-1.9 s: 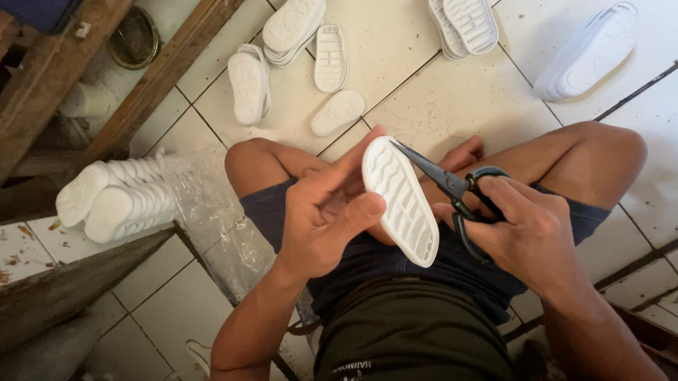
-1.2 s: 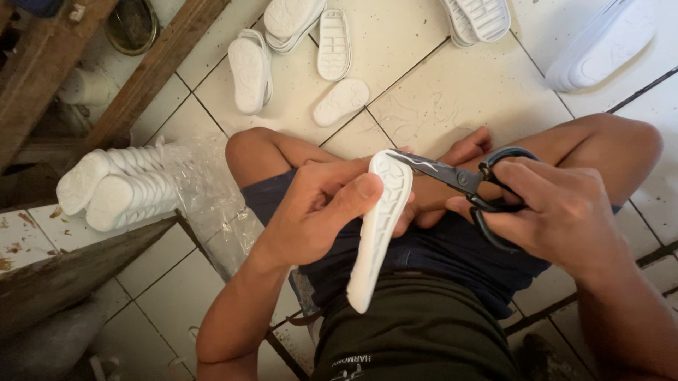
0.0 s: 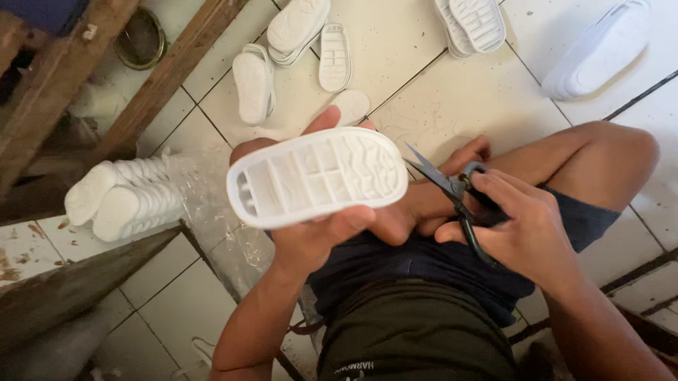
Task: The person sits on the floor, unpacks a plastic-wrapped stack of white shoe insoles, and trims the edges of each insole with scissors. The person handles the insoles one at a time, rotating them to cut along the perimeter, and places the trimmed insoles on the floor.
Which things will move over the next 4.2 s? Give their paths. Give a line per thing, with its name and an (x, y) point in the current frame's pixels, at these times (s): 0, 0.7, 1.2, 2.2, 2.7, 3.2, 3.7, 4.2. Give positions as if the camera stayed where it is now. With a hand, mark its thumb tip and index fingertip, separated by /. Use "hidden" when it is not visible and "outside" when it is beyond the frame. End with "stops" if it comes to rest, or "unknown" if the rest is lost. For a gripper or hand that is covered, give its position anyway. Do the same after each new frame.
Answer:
black-handled scissors: (458, 195) (466, 200) (458, 180) (514, 47) (499, 44) (425, 123) (428, 144) (432, 177)
white ribbed insole: (318, 177) (367, 187) (362, 176) (473, 18) (462, 12) stops
white ribbed insole: (342, 111) (342, 111) (342, 111) (342, 111) (342, 111) (350, 115) (359, 153) (363, 194)
left hand: (370, 210)/(331, 126) (399, 236)/(389, 164) (371, 183)/(388, 155) (390, 158)/(397, 147) (394, 149)/(399, 138) (362, 129)/(349, 95) (353, 134)/(373, 110) (354, 148)/(390, 139)
right hand: (441, 234)/(472, 183) (452, 224)/(492, 210) (436, 200)/(450, 183) (485, 51)/(490, 57) (471, 47)/(475, 51) (413, 135)/(424, 140) (412, 154)/(414, 158) (421, 201)/(440, 174)

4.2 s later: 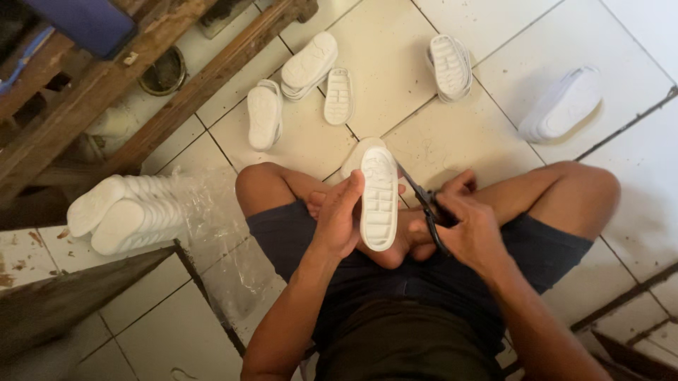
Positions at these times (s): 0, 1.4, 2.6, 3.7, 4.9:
black-handled scissors: (426, 203) (446, 214) (456, 198) (456, 202) (449, 213)
white ribbed insole: (378, 198) (387, 158) (397, 204) (386, 208) (350, 159)
left hand: (358, 172)/(389, 167) (345, 180)/(347, 127) (363, 185)/(402, 188) (377, 168)/(408, 201) (373, 222)/(337, 145)
right hand: (416, 225)/(433, 201) (432, 239)/(464, 225) (444, 218)/(482, 214) (447, 229)/(477, 207) (435, 244)/(465, 213)

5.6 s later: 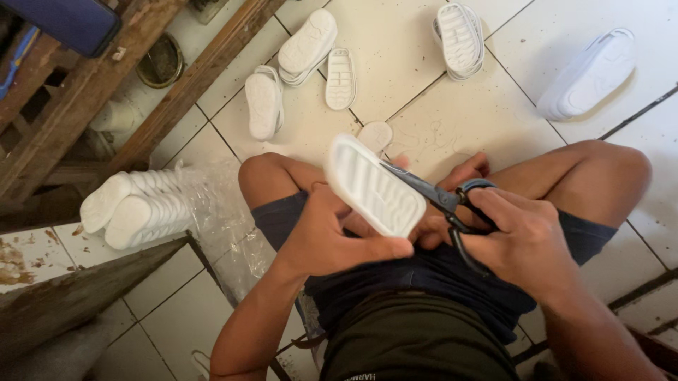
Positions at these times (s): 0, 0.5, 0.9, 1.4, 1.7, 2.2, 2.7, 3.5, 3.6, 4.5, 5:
black-handled scissors: (450, 205) (439, 187) (436, 187) (451, 186) (455, 194) (465, 155) (448, 198) (444, 206) (440, 204) (447, 193) (466, 159)
white ribbed insole: (375, 188) (378, 179) (382, 194) (382, 232) (357, 247) (395, 198) (310, 201) (359, 195) (360, 196) (369, 181) (410, 148)
left hand: (401, 252)/(402, 178) (359, 180)/(346, 119) (363, 193)/(354, 137) (354, 188)/(382, 160) (358, 179)/(392, 195) (423, 226)/(431, 182) (379, 206)/(322, 137) (393, 251)/(387, 182) (386, 253)/(386, 179) (399, 202)/(410, 173) (380, 141)/(382, 129)
right hand: (458, 226)/(472, 207) (446, 206)/(459, 185) (450, 208)/(460, 182) (461, 203)/(476, 183) (460, 212)/(478, 193) (437, 182)/(436, 189) (442, 229)/(464, 192) (455, 229)/(470, 214) (450, 227)/(466, 212) (428, 214)/(426, 210) (439, 170)/(439, 174)

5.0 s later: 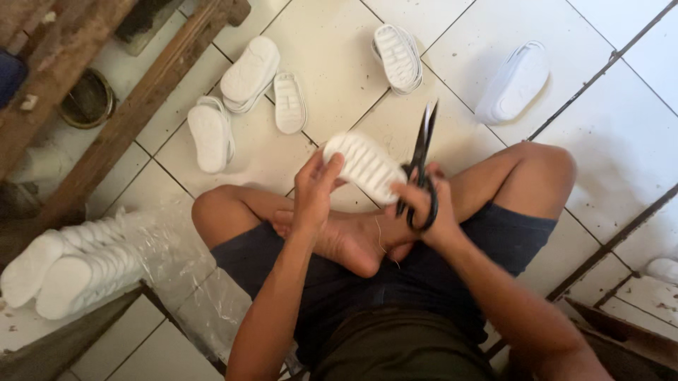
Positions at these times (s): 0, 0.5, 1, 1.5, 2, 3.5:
black-handled scissors: (421, 169) (417, 140) (401, 154) (418, 215) (407, 211) (431, 201)
white ribbed insole: (367, 168) (398, 58) stops
white ribbed insole: (288, 103) (289, 99) (338, 159) (313, 184) (349, 216) (306, 261)
left hand: (336, 160)/(337, 148) (307, 116)/(286, 100) (339, 162)/(324, 139) (286, 176)/(270, 128) (331, 205)/(304, 145) (332, 194)/(365, 219)
right hand: (397, 183)/(398, 186) (399, 146)/(400, 150) (379, 169)/(372, 171) (403, 237)/(423, 228) (411, 230)/(418, 208) (420, 228)/(440, 207)

